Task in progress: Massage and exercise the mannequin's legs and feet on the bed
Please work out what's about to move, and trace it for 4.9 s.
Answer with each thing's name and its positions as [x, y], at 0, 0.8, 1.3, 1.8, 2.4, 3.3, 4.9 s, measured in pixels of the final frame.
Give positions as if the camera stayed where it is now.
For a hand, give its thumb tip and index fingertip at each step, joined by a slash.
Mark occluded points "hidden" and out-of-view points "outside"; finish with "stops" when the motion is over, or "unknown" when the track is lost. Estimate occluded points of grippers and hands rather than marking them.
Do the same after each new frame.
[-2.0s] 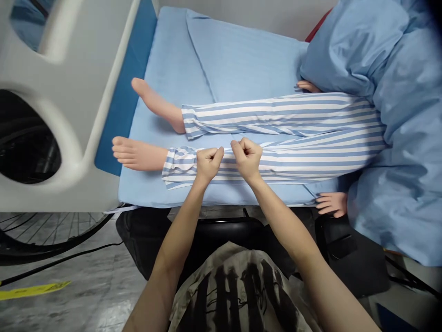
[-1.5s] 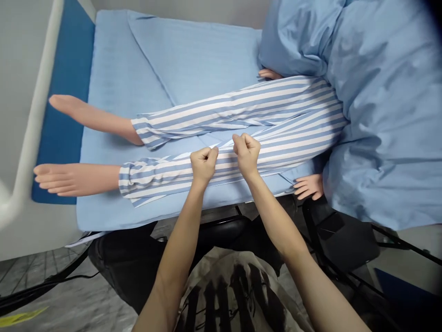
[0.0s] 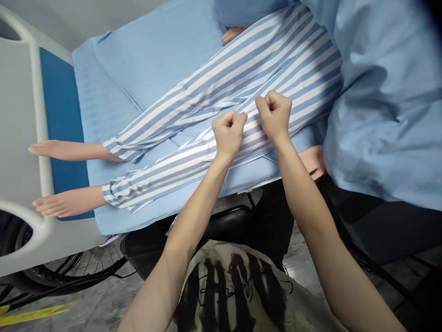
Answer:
left hand: [243, 108]/[230, 130] [254, 110]/[240, 128] [137, 151]/[126, 170] [128, 168]/[120, 184] [134, 157]/[131, 170] [201, 132]/[193, 147] [269, 106]/[256, 118]
right hand: [255, 91]/[270, 113] [287, 75]/[297, 89] [287, 82]/[288, 93] [126, 137]/[149, 147] [148, 122]/[176, 133] [200, 104]/[220, 117] [303, 56]/[311, 69]

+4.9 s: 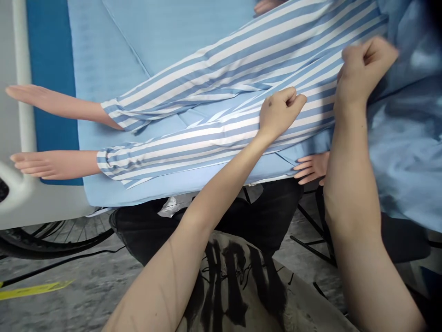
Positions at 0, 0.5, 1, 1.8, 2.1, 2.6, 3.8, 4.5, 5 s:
left hand: [301, 96]/[285, 107] [301, 104]/[285, 113] [110, 120]/[106, 146] [113, 129]/[115, 148] [128, 127]/[129, 142] [186, 117]/[182, 135] [283, 88]/[270, 108] [288, 86]/[268, 110] [183, 169]/[180, 183]

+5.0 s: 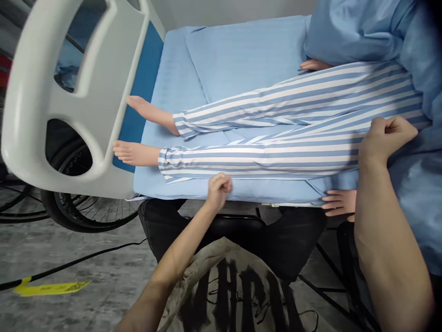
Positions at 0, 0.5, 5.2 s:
mannequin's right leg in striped pajamas: [252, 107] [252, 107] [241, 81]
left hand: [231, 177]/[223, 187] [166, 152]/[169, 162] [120, 90]/[146, 82]
right hand: [377, 122]/[382, 135] [337, 104]/[341, 111] unknown

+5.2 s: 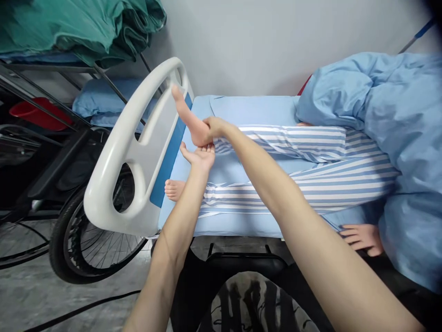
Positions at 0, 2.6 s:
mannequin's right leg in striped pajamas: [266, 137] [261, 155]
left hand: [182, 141]/[200, 136] [204, 163]/[210, 161]

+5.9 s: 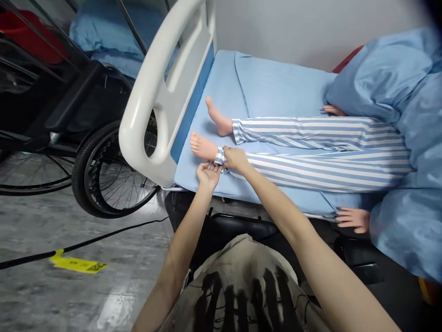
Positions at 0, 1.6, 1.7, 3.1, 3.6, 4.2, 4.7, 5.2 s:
mannequin's left leg in striped pajamas: [287, 171] [361, 91] [312, 119] [288, 156] [424, 62] [297, 146] [280, 170] [280, 170]
right hand: [217, 162]/[225, 153] [376, 40]/outside [307, 83]/[306, 36] [229, 147]/[232, 128] unknown

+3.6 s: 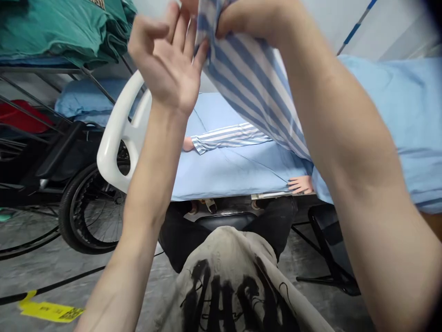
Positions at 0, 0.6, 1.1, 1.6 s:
mannequin's left leg in striped pajamas: [249, 83] [228, 141] [235, 163] [235, 163]
left hand: [152, 56]/[185, 3] [156, 142]/[162, 137] [178, 177]/[180, 173] [181, 177]/[182, 173]
right hand: outside/[232, 18] [183, 139]/[183, 123] [190, 171]/[191, 163] [191, 171]/[191, 163]

